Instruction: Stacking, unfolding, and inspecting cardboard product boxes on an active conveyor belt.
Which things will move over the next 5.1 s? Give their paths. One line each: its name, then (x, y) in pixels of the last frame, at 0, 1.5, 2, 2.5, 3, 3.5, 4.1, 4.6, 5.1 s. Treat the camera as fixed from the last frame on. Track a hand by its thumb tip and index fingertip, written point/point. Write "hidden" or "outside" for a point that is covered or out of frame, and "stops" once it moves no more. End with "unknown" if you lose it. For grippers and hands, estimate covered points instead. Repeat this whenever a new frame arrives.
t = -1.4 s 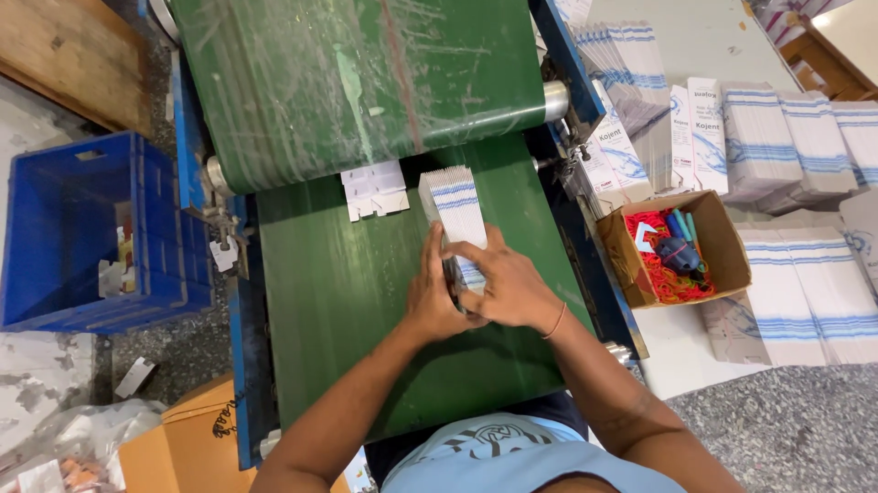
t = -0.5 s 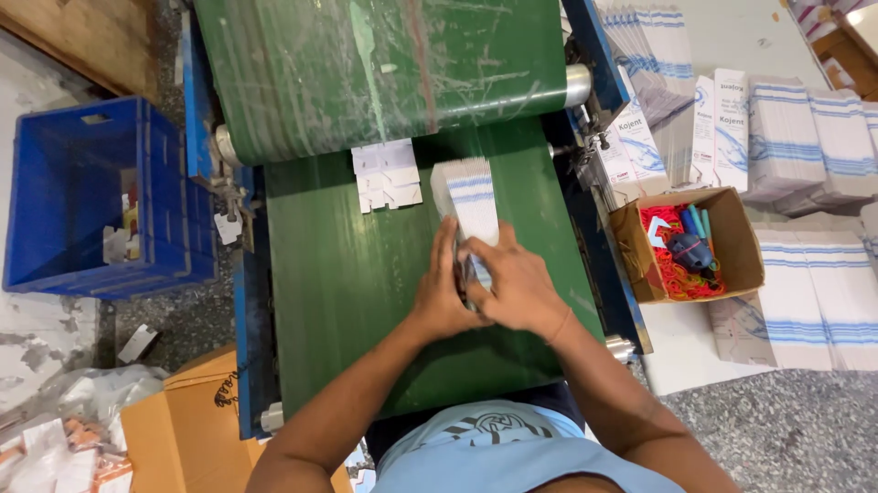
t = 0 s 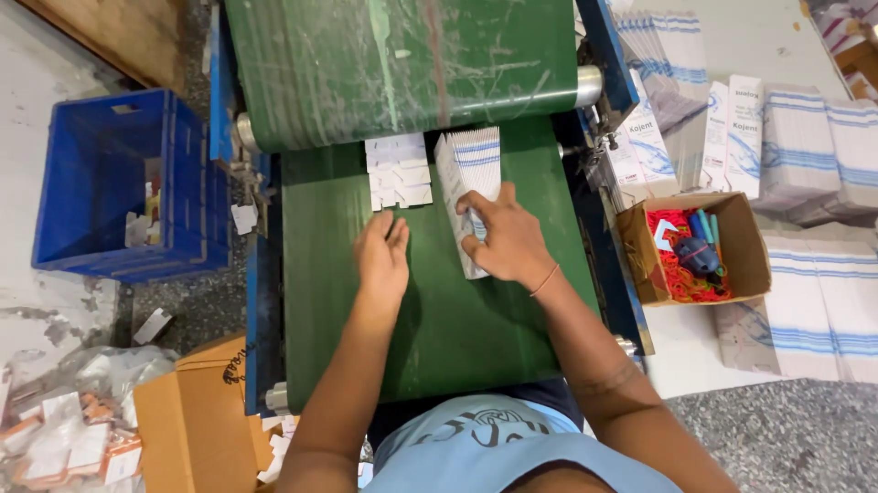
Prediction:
stack of flat white cartons with blue stripes: (472, 199) (472, 210) (508, 186) (486, 213) (472, 201) (468, 211) (479, 202) stops
small bunch of flat white cartons: (398, 171) (413, 145) (417, 156) (407, 161) (412, 162) (341, 250) hidden hidden hidden
left hand: (383, 217)/(381, 211) (404, 138)/(402, 142) (399, 150)/(397, 154) (400, 153)/(392, 154) (402, 143)/(399, 155) (328, 285)/(322, 252) (487, 290)/(463, 207) (484, 281)/(460, 194) (495, 293)/(451, 198)
right hand: (470, 242)/(463, 208) (472, 260)/(463, 227) (508, 221)/(505, 194) (482, 256)/(474, 225) (475, 247)/(464, 217) (468, 259)/(453, 224) (486, 292)/(491, 205) (472, 285)/(476, 198) (464, 241)/(515, 166)

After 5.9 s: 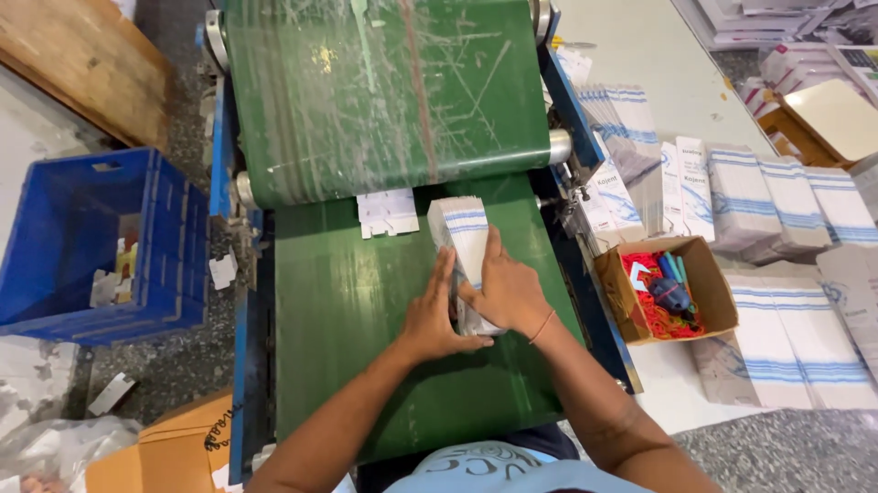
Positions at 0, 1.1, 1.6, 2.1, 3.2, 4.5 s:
stack of flat white cartons with blue stripes: (464, 257) (467, 270) (467, 273) (467, 280) (467, 288) (450, 237)
small bunch of flat white cartons: (388, 212) (388, 212) (388, 212) (388, 212) (388, 212) (380, 195)
left hand: (486, 342)/(443, 249) (491, 361)/(444, 266) (493, 364)/(446, 270) (493, 372)/(447, 277) (488, 382)/(448, 289) (359, 183)/(348, 179)
right hand: (463, 285)/(502, 224) (465, 297)/(505, 237) (465, 303)/(506, 242) (467, 313)/(507, 250) (469, 321)/(507, 260) (447, 259)/(488, 201)

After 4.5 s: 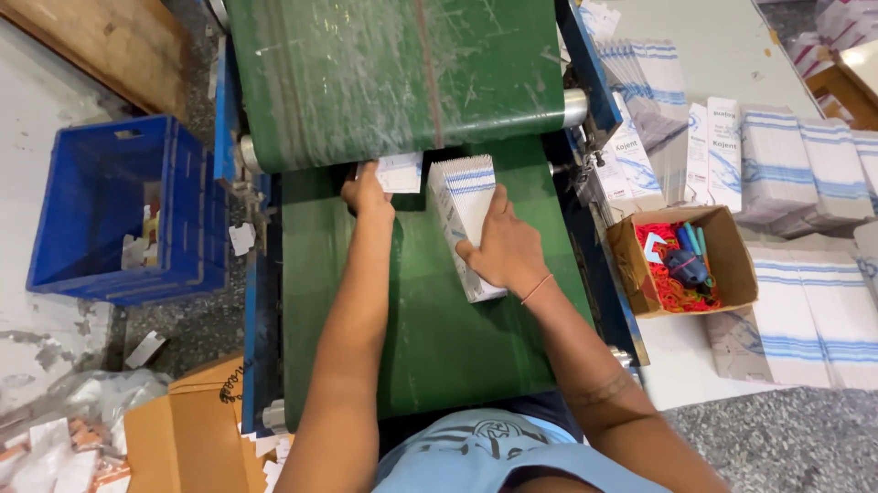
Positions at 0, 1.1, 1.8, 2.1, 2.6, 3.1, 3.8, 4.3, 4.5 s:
stack of flat white cartons with blue stripes: (466, 223) (478, 230) (482, 226) (476, 219) (475, 227) (475, 234) (476, 244) (478, 250) (477, 253)
left hand: (375, 161)/(365, 157) (486, 318)/(462, 218) (491, 300)/(463, 204) (506, 297)/(456, 209) (508, 308)/(453, 218) (510, 317)/(454, 224) (512, 329)/(454, 236) (510, 337)/(455, 242) (511, 340)/(454, 246)
right hand: (462, 246)/(508, 185) (487, 303)/(490, 216) (485, 296)/(486, 207) (466, 248)/(518, 170) (470, 259)/(515, 185) (471, 266)/(518, 192) (473, 278)/(519, 203) (472, 285)/(518, 209) (472, 287)/(518, 212)

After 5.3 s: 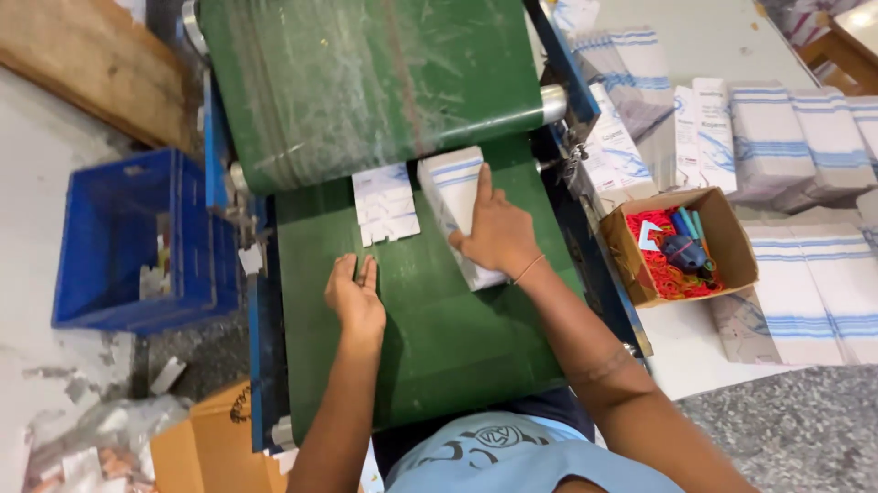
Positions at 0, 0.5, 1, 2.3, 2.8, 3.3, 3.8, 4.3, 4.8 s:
stack of flat white cartons with blue stripes: (461, 215) (459, 221) (462, 227) (452, 268) (461, 271) (467, 280) (511, 245) (480, 266) (479, 221)
small bunch of flat white cartons: (386, 204) (382, 182) (386, 179) (382, 289) (360, 301) (408, 273) (467, 231) (426, 258) hidden
left hand: (347, 258)/(347, 252) (363, 176)/(353, 173) (372, 174)/(366, 172) (430, 387)/(434, 341) (367, 358)/(353, 314) (392, 331)/(390, 312) (451, 297)/(453, 276) (422, 341)/(399, 291) (480, 315)/(444, 212)
right hand: (456, 236)/(498, 163) (455, 247)/(494, 171) (460, 251)/(498, 177) (470, 361)/(462, 268) (471, 363)/(477, 278) (471, 361)/(476, 281) (476, 352)/(504, 246) (483, 315)/(504, 237) (484, 319)/(480, 236)

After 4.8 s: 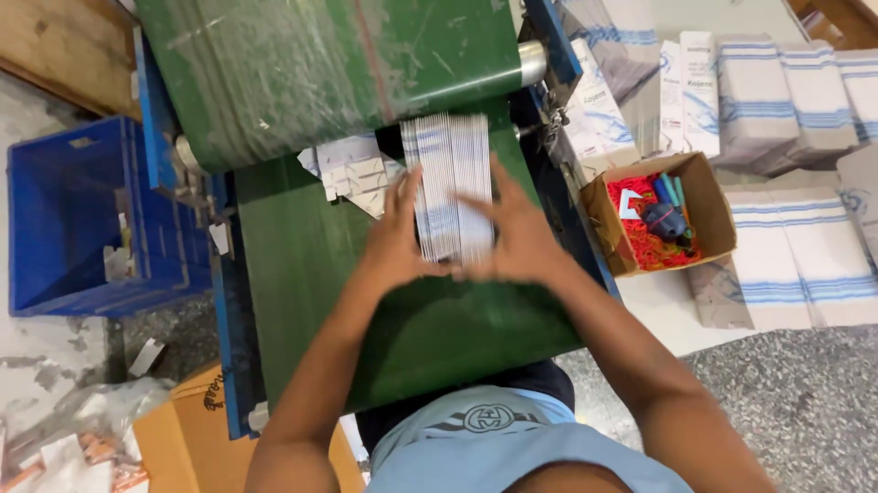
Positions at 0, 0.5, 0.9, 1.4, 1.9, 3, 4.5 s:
stack of flat white cartons with blue stripes: (453, 189) (458, 184) (458, 197) (454, 204) (449, 210) (426, 191) (455, 219)
small bunch of flat white cartons: (354, 171) (354, 171) (354, 171) (346, 188) (350, 173) hidden hidden
left hand: (458, 287)/(415, 180) (480, 275)/(432, 180) (454, 280)/(403, 200) (403, 230)/(314, 191) (337, 165)/(307, 158) (438, 275)/(390, 174) (337, 156)/(295, 154)
right hand: (460, 292)/(454, 205) (441, 228)/(459, 137) (447, 214)/(470, 133) (438, 225)/(457, 144) (438, 233)/(456, 152) (442, 278)/(430, 193) (454, 246)/(487, 152)

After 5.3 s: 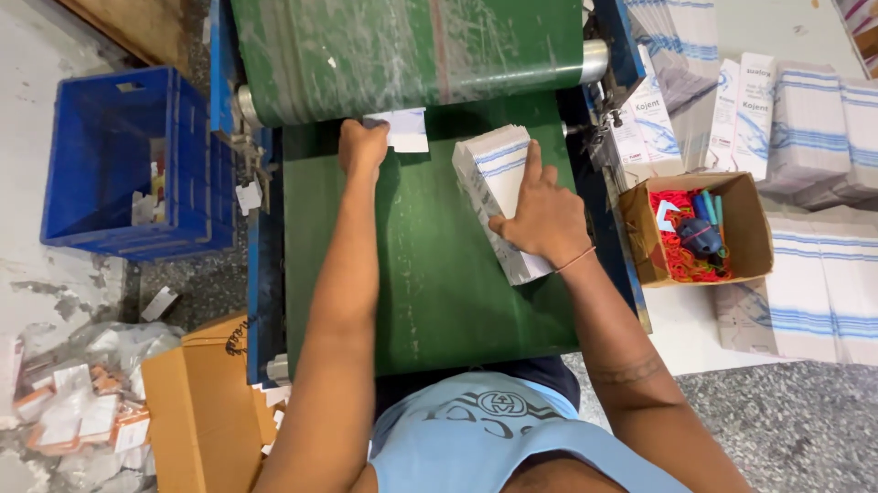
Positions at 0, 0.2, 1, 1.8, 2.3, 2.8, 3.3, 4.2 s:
stack of flat white cartons with blue stripes: (502, 203) (507, 200) (490, 170) (502, 246) (568, 284) (658, 340) (653, 311) (553, 310)
small bunch of flat white cartons: (401, 130) (377, 165) hidden hidden hidden hidden hidden hidden
left hand: (385, 125)/(372, 127) (361, 189)/(356, 168) (488, 257)/(455, 157) (498, 267)/(453, 223) (552, 289)/(541, 243) (688, 236)/(677, 232) (691, 228)/(695, 213) (511, 271)/(522, 268)
right hand: (493, 226)/(544, 140) (499, 226)/(553, 141) (493, 253)/(506, 165) (537, 258)/(528, 193) (571, 315)/(551, 286) (683, 380)/(648, 332) (676, 354)/(638, 309) (591, 346)/(545, 289)

